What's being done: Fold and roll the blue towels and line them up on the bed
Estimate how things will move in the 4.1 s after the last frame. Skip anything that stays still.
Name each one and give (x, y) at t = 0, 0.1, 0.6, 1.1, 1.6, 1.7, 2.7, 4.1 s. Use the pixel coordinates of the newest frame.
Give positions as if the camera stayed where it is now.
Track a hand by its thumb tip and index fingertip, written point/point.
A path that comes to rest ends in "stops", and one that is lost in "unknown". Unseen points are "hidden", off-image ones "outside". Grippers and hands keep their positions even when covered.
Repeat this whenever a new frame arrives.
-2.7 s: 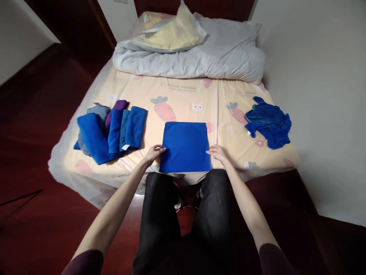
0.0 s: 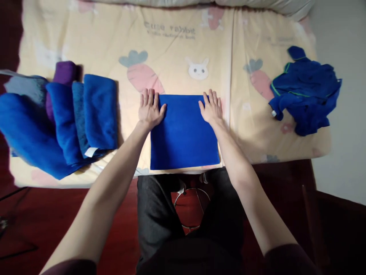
blue towel: (184, 131) (185, 133) (186, 135) (186, 135) (186, 137) (186, 135) (185, 138) (186, 142)
left hand: (170, 106)/(162, 92) (174, 117)/(167, 102) (162, 182)/(159, 165) (163, 190)/(165, 180) (162, 176)/(155, 164) (159, 174)/(154, 163) (154, 171)/(156, 163) (153, 172)/(161, 165)
right hand: (195, 104)/(198, 89) (191, 113)/(193, 96) (221, 165)/(218, 152) (220, 170)/(216, 166) (217, 164)/(218, 156) (216, 164)/(217, 155) (220, 165)/(216, 160) (218, 166)/(211, 161)

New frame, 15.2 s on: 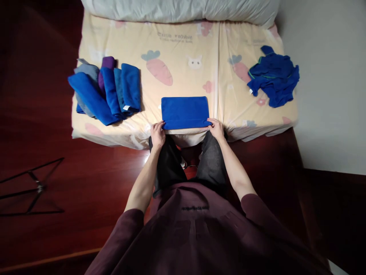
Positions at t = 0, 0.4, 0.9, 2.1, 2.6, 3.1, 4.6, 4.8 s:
left hand: (163, 131)/(166, 123) (162, 128)/(165, 123) (162, 125)/(160, 123) (163, 127)/(165, 124) (164, 128)/(168, 124) (172, 131)/(167, 123) (164, 128)/(165, 122) (164, 126)/(162, 122)

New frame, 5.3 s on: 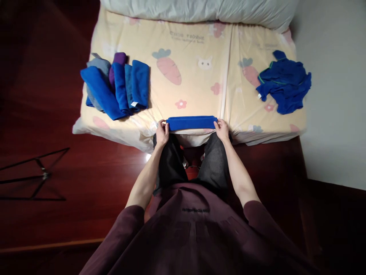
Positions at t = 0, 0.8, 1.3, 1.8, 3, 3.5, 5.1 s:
blue towel: (192, 123) (192, 122) (190, 122) (192, 121) (190, 121) (188, 112) (114, 83)
left hand: (167, 123)/(166, 121) (176, 132)/(180, 126) (179, 132)/(183, 123) (188, 136)/(188, 122) (183, 118)/(180, 121) (180, 102)/(177, 101) unknown
right hand: (214, 121)/(215, 120) (215, 124)/(215, 123) (210, 125)/(209, 120) (195, 132)/(194, 123) (203, 122)/(201, 118) (201, 120)/(200, 115) (114, 101)/(121, 92)

